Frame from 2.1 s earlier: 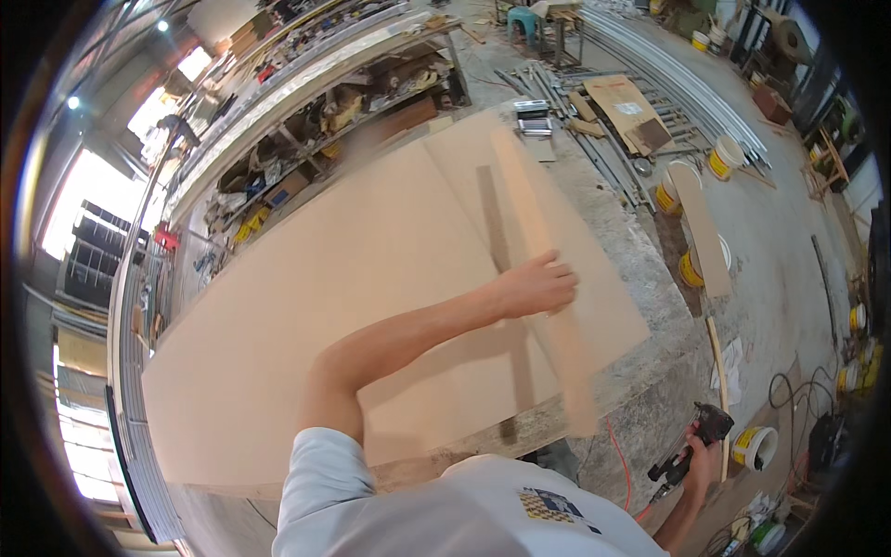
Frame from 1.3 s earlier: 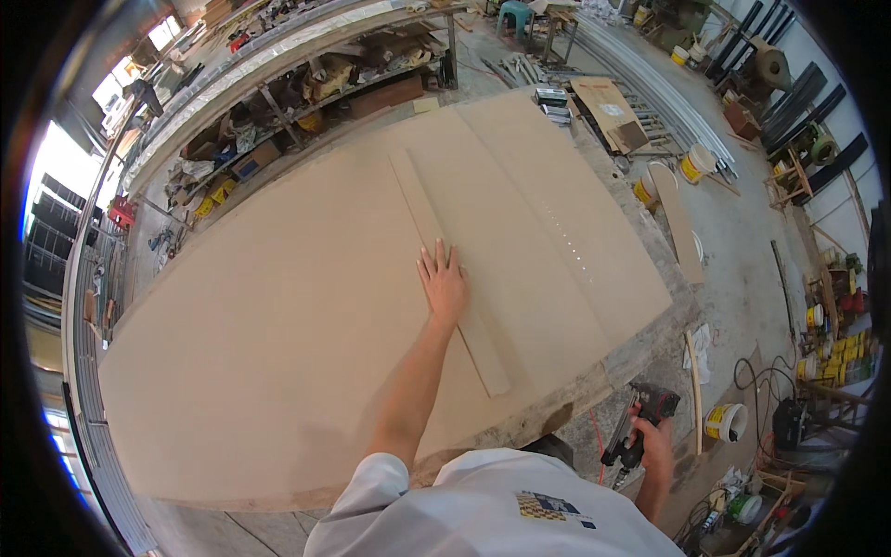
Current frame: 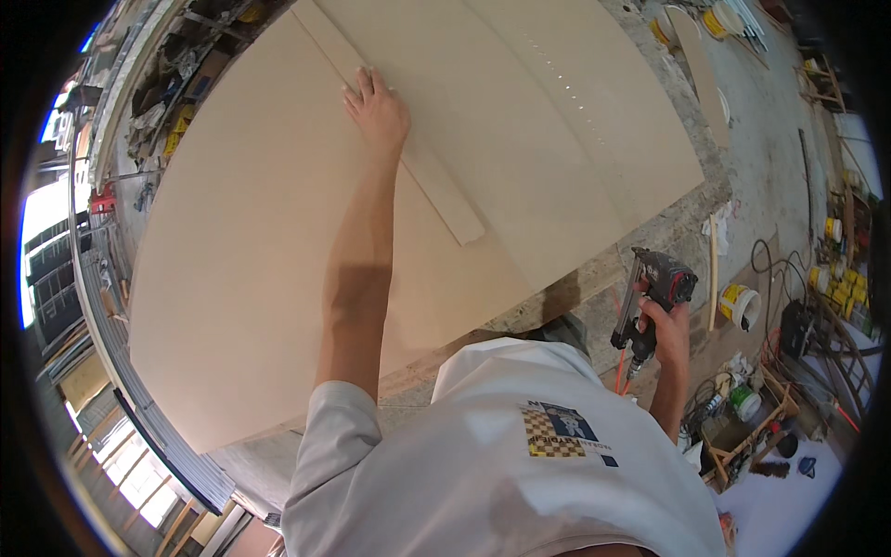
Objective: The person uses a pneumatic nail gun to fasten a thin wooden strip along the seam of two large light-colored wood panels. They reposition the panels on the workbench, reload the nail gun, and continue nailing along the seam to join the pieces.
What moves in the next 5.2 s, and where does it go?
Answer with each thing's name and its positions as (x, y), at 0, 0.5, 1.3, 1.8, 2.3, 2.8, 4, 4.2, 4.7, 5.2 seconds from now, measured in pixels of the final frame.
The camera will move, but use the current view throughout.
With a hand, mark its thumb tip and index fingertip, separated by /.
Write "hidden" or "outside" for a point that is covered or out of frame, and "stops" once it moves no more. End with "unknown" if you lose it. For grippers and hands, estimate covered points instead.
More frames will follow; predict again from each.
pneumatic nail gun: (654, 297) (646, 295) (553, 278) (489, 275) (489, 276) (487, 274) (507, 277) (511, 281) (502, 277) (494, 262)
thin wooden strip: (386, 125) (387, 123) (400, 133) (402, 135) (401, 138) (400, 136) (379, 88) stops
left hand: (390, 91)/(372, 69) (389, 91)/(371, 69) (396, 93)/(377, 70) (398, 94)/(380, 73) (397, 96)/(380, 73) (397, 97)/(379, 73) (329, 14)/(303, 10) (329, 13)/(303, 9) (327, 13)/(306, 8) (355, 57)/(338, 40)
right hand: (644, 301)/(648, 278) (639, 298)/(640, 278) (546, 314)/(550, 289) (497, 306)/(509, 267) (495, 305)/(506, 268) (495, 302)/(506, 267) (505, 292)/(506, 276) (507, 293)/(510, 278) (503, 290)/(509, 271) (500, 291)/(509, 266)

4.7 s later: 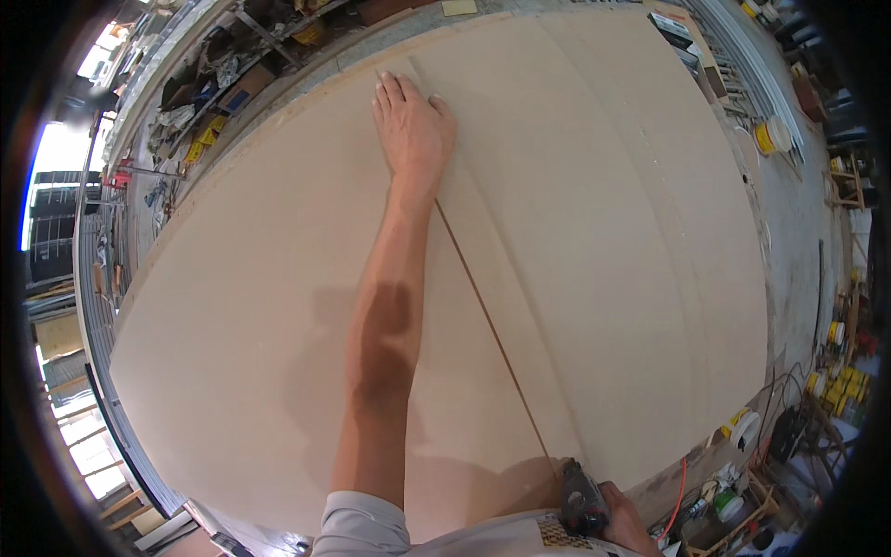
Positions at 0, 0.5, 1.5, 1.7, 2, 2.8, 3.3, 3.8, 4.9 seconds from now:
pneumatic nail gun: (582, 500) (579, 488) (458, 60) (455, 59) (460, 64) (459, 63) (450, 64) (443, 62) (437, 59)
thin wooden strip: (484, 246) (492, 253) (502, 252) (504, 252) (508, 255) (505, 240) (497, 231) (487, 221) (467, 197)
left hand: (430, 97)/(398, 75) (465, 195)/(444, 156) (491, 214)/(461, 174) (493, 214)/(463, 173) (500, 211)/(466, 171) (487, 189)/(452, 151) (478, 177)/(440, 138) (470, 166)/(431, 126) (441, 139)/(410, 102)
right hand: (581, 514)/(588, 494) (580, 517)/(591, 492) (420, 47)/(426, 54) (419, 49)/(425, 55) (427, 56)/(430, 61) (431, 58)/(433, 58) (426, 59)/(429, 59) (419, 58)/(422, 59) (416, 60)/(419, 62)

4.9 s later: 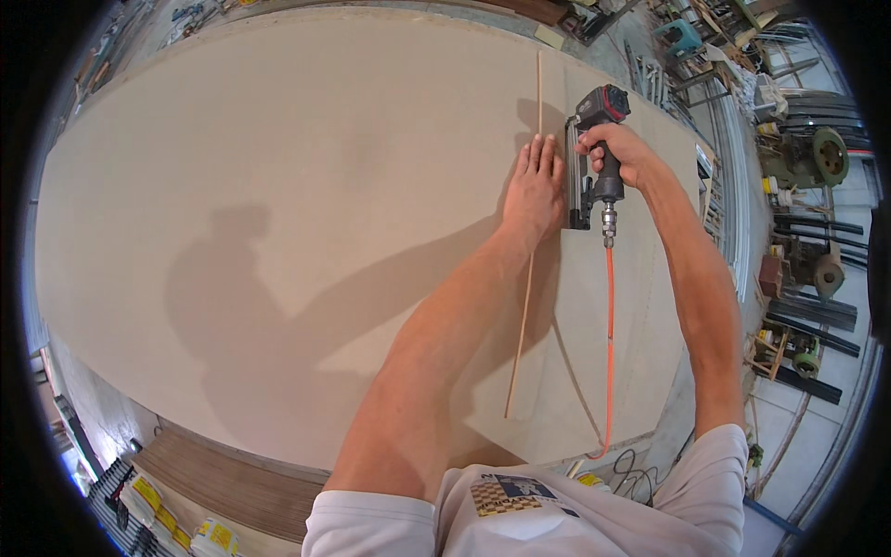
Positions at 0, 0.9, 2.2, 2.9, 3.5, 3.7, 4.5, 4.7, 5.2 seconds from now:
thin wooden strip: (548, 230) (549, 212) (551, 188) (550, 178) (552, 163) (550, 158) (553, 139) (550, 134) (553, 132)
left hand: (556, 186)/(554, 150) (555, 170)/(554, 134) (552, 142)/(554, 112) (553, 130)/(552, 101) (552, 119)/(555, 87) (550, 109)/(552, 82) (554, 93)/(555, 68) (552, 87)/(552, 65) (555, 82)/(555, 61)
right hand: (586, 137)/(586, 139) (584, 139)/(584, 139) (586, 147)/(583, 145) (585, 148)/(583, 147) stops

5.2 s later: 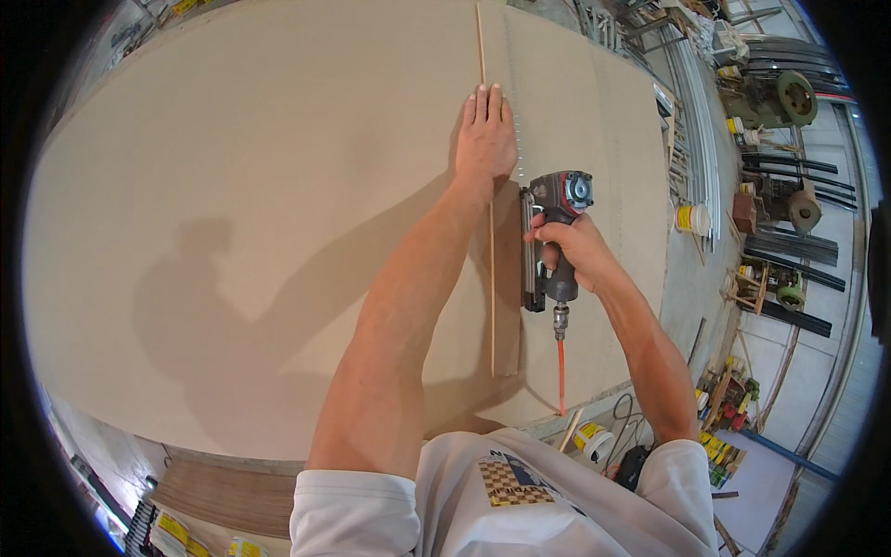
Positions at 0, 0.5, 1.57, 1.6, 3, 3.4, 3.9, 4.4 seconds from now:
pneumatic nail gun: (555, 231) (554, 233) (554, 225) (556, 224) (551, 256) (549, 258) (548, 262) (545, 266)
thin wooden strip: (504, 184) (499, 174) (500, 185) (500, 185) (495, 178) (495, 175) (493, 171) (492, 168)
left hand: (502, 125)/(499, 96) (500, 112)/(496, 85) (500, 126)/(497, 96) (499, 125)/(497, 96) (503, 113)/(501, 89) (501, 108)/(501, 85) (500, 104)/(499, 81) (499, 101)/(499, 78)
right hand: (540, 231)/(536, 224) (540, 233)/(535, 226) (538, 223)/(534, 214) (538, 223)/(534, 215) (532, 256)/(531, 249) (531, 260)/(530, 252) (531, 264)/(529, 258) (530, 273)/(527, 262)

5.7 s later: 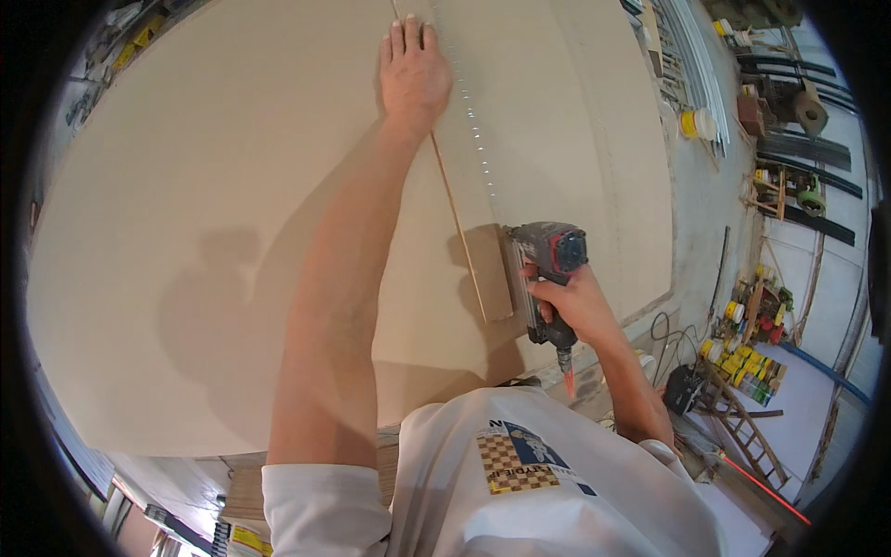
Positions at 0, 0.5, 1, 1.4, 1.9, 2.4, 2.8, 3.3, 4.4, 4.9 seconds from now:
pneumatic nail gun: (547, 274) (564, 285) (563, 271) (561, 289) (560, 286) (526, 310) (511, 317) (552, 322) (510, 289) (496, 287)
thin wooden strip: (444, 128) (288, 156) stops
small silver strip of nails: hidden hidden hidden hidden (484, 147) (447, 197) (447, 197) (447, 197) (485, 276) (486, 270)
left hand: (431, 54)/(424, 27) (380, 122)/(370, 102) (503, 114)/(506, 106) (503, 54)/(502, 50) (475, 147)/(478, 138) (486, 300)/(494, 280) (482, 314)/(476, 301) (444, 222)/(445, 210) (484, 273)/(486, 270) (483, 273)/(491, 264)
right hand: (533, 284)/(529, 276) (556, 288)/(557, 275) (564, 271)/(561, 260) (561, 289)/(561, 279) (562, 288)/(560, 273) (531, 311)/(531, 295) (507, 316)/(512, 302) (560, 318)/(563, 303) (525, 294)/(507, 271) (514, 290)/(497, 274)

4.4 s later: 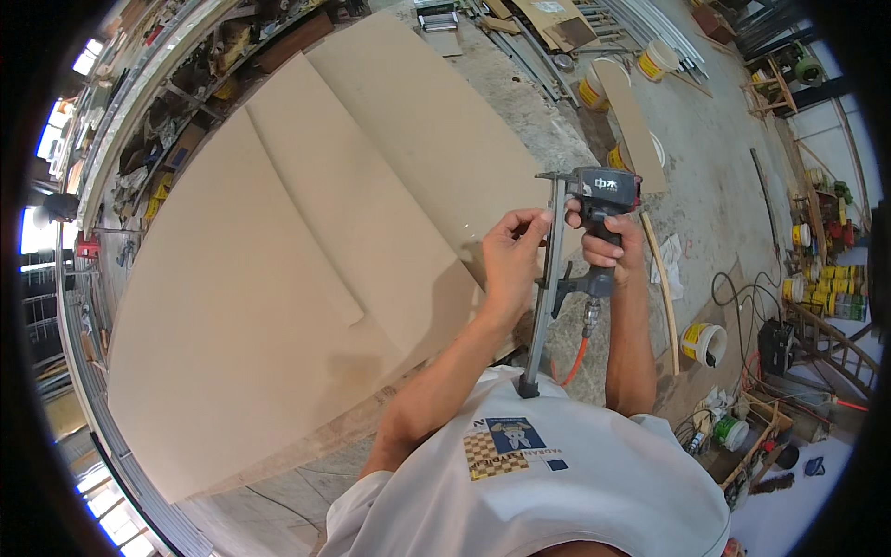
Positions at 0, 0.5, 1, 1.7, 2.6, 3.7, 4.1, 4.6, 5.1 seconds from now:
pneumatic nail gun: (590, 226) (573, 242) (570, 236) (545, 243) (588, 216) (395, 369) (416, 395) stops
thin wooden strip: (294, 221) (294, 221) (294, 221) (294, 221) (294, 221) (326, 241) (333, 256) (328, 253) (327, 251)
left hand: (543, 213)/(544, 214) (543, 222)/(549, 209) (519, 228)/(518, 214) (522, 278)/(508, 248) (329, 248)/(316, 230) (303, 187)/(284, 171) (314, 205)/(297, 187) stops
right hand: (612, 219)/(572, 205) (598, 235)/(565, 223) (596, 223)/(567, 208) (569, 237)/(551, 213) (604, 216)/(578, 194) (392, 389)/(404, 367) (419, 422)/(435, 390) stops

